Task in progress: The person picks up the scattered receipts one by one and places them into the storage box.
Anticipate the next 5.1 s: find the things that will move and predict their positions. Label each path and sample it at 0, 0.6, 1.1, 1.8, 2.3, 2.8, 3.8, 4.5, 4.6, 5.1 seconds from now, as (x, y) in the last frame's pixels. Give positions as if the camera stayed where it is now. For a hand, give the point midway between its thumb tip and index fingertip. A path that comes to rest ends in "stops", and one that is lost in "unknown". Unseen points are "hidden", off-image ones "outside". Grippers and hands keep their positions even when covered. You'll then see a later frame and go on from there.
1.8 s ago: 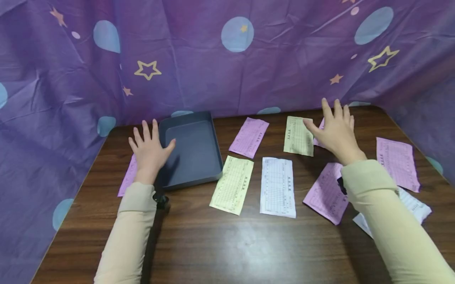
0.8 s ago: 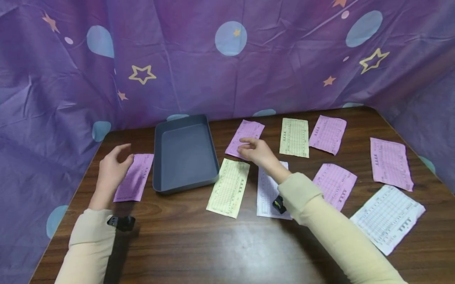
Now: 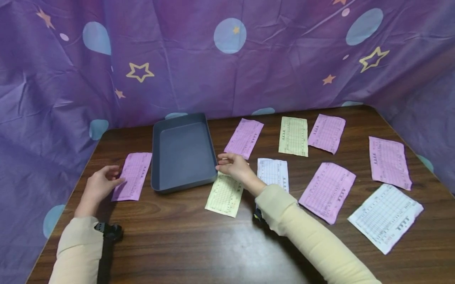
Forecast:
pink paper receipt: (133, 177) (132, 176) (133, 176) (133, 167) (126, 146) (153, 140) (184, 144) (191, 152) (193, 153) (194, 156)
left hand: (132, 173) (131, 179) (132, 179) (126, 171) (126, 155) (151, 149) (180, 151) (187, 155) stops

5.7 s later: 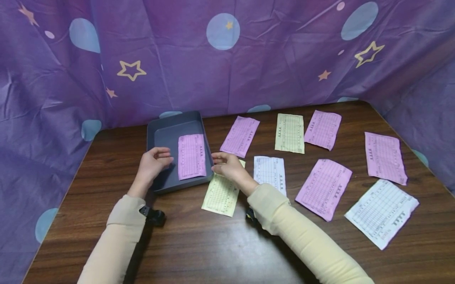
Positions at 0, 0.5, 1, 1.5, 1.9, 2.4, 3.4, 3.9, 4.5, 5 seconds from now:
yellow paper receipt: (222, 191) (222, 191) (222, 191) (222, 191) (222, 191) (222, 191) (222, 191) (223, 187) (225, 184) (230, 174)
left hand: (179, 154) (164, 150) (154, 153) stops
right hand: (219, 161) (219, 161) (219, 161) (219, 161) (219, 161) (221, 162) (245, 159) (247, 163) (250, 163) (255, 153)

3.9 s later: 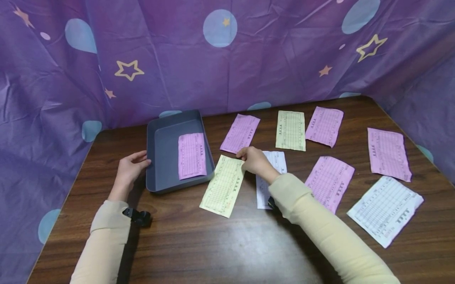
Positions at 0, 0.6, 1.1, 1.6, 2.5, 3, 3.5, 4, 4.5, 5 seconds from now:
yellow paper receipt: (223, 186) (225, 183) (230, 174) (239, 159) (242, 124) (216, 130) (191, 149) (181, 161) (180, 164) (179, 166)
right hand: (248, 162) (250, 161) (255, 151) (266, 139) (274, 118) (250, 124) (224, 139) (213, 150) (210, 156) (209, 156)

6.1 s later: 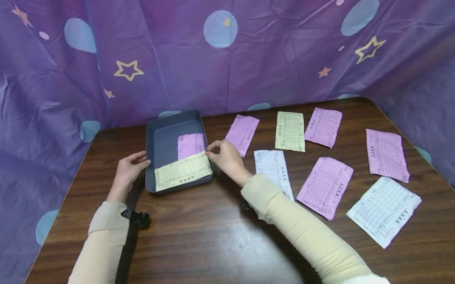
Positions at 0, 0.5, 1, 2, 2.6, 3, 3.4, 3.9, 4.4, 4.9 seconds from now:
pink paper receipt: (241, 134) (241, 134) (241, 134) (240, 134) (239, 138) (229, 144) (227, 142) (227, 144) (229, 130) (210, 135)
right hand: (215, 151) (236, 142) (247, 143) (247, 149) (251, 151) (252, 148) (252, 154) (249, 148) (248, 136) (233, 141)

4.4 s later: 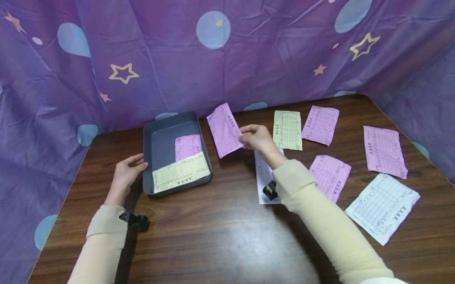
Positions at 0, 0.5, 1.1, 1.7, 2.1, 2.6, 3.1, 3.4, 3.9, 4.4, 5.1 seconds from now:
pink paper receipt: (225, 130) (207, 136) (185, 150) (189, 155) (187, 157) (188, 159) (185, 163) stops
right hand: (245, 136) (229, 141) (208, 155) (207, 159) (207, 160) (209, 160) (225, 151) (245, 146) (274, 144) (284, 149) (284, 154)

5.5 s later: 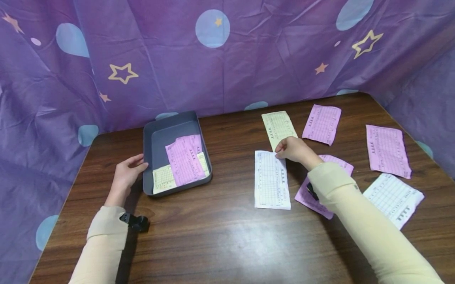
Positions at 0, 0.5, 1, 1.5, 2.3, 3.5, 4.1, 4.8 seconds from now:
white paper receipt: (272, 180) (265, 177) (257, 164) (249, 133) (204, 140) (178, 168) (177, 170) (181, 173)
right hand: (282, 155) (282, 153) (281, 141) (279, 120) (238, 133) (208, 158) (209, 160) (224, 151)

